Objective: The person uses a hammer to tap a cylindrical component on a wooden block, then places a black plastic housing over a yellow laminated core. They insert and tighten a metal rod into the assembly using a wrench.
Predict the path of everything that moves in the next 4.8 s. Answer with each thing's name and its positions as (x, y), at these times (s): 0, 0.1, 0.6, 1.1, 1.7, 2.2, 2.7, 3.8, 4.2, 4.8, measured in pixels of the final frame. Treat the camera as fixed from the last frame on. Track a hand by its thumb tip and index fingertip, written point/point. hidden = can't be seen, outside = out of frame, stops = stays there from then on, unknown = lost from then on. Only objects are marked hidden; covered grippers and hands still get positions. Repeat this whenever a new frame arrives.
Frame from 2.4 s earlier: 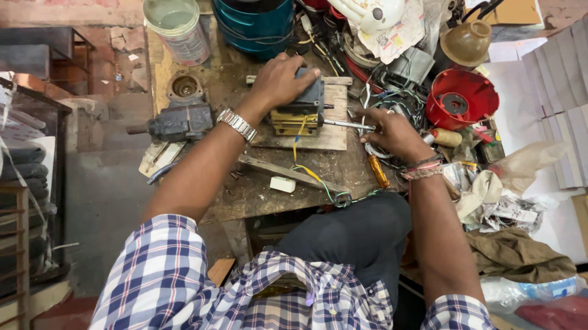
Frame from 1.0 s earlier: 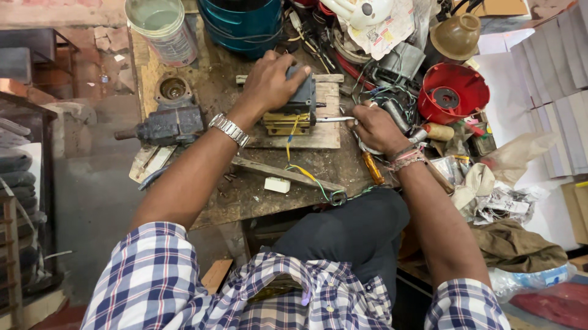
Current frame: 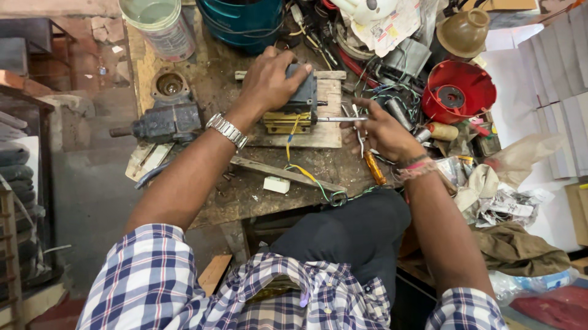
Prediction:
left hand: (309, 67)/(292, 64) (308, 68)/(292, 67) (308, 69)/(292, 63) (309, 67)/(292, 64) (308, 68)/(290, 68) (306, 69)/(288, 74) (309, 68)/(292, 61) (307, 69)/(292, 67) (307, 68)/(290, 68) (270, 87)/(257, 67)
right hand: (358, 122)/(353, 103) (363, 141)/(355, 104) (344, 126)/(346, 104) (337, 109)/(338, 126) (358, 106)/(354, 120) (352, 116)/(372, 79) (339, 130)/(357, 115) (360, 115)/(352, 120) (351, 108)/(349, 125) (367, 121)/(363, 122)

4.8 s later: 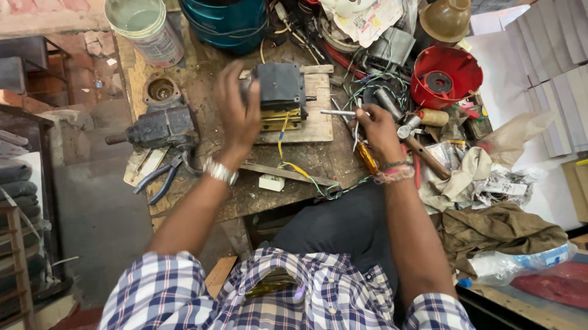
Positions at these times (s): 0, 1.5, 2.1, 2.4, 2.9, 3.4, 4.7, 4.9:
T-handle socket wrench: (347, 113) (340, 135) stops
ball-peen hammer with wooden handle: (422, 151) (266, 176) (208, 155) (213, 152) (225, 154) (208, 110) (218, 160) (223, 161)
flat wooden block: (303, 119) (303, 119) (303, 119) (282, 119) (279, 110) stops
left hand: (256, 84)/(242, 65) (277, 171)/(280, 163) (200, 134)/(214, 142) (209, 131)/(219, 141) (230, 135)/(233, 143) (207, 87)/(213, 98) (213, 141)/(221, 150) (221, 141)/(229, 150)
right hand: (357, 112)/(353, 113) (286, 212)/(281, 183) (277, 109)/(271, 75) (286, 112)/(278, 83) (295, 122)/(290, 96) stops

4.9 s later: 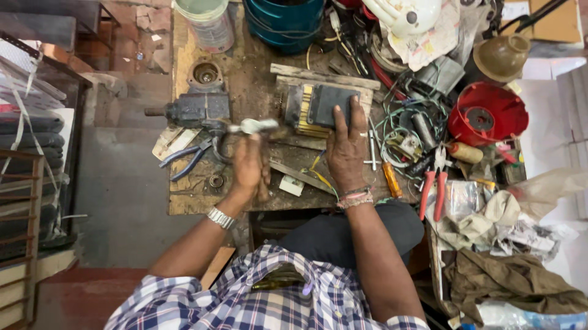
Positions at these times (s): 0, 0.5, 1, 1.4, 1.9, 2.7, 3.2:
ball-peen hammer with wooden handle: (255, 154) (235, 144) (260, 151) (259, 150) (239, 145) (267, 148) (266, 148)
yellow motor with black housing: (321, 111) (321, 110) (324, 111) (326, 111) (328, 111) (332, 112) (334, 113)
flat wooden block: (324, 117) (324, 117) (324, 117) (324, 117) (324, 117) (324, 117) (336, 122)
left hand: (255, 134)/(260, 144) (228, 123)/(239, 132) (263, 130)/(262, 141) (262, 130)/(265, 146) (240, 121)/(248, 135) (264, 118)/(264, 133) (275, 127)/(273, 139)
right hand: (335, 131)/(337, 106) (337, 132)/(337, 107) (338, 132)/(341, 107) (340, 134)/(342, 109) (340, 135)/(344, 109) (346, 133)/(350, 108) (347, 131)/(353, 107)

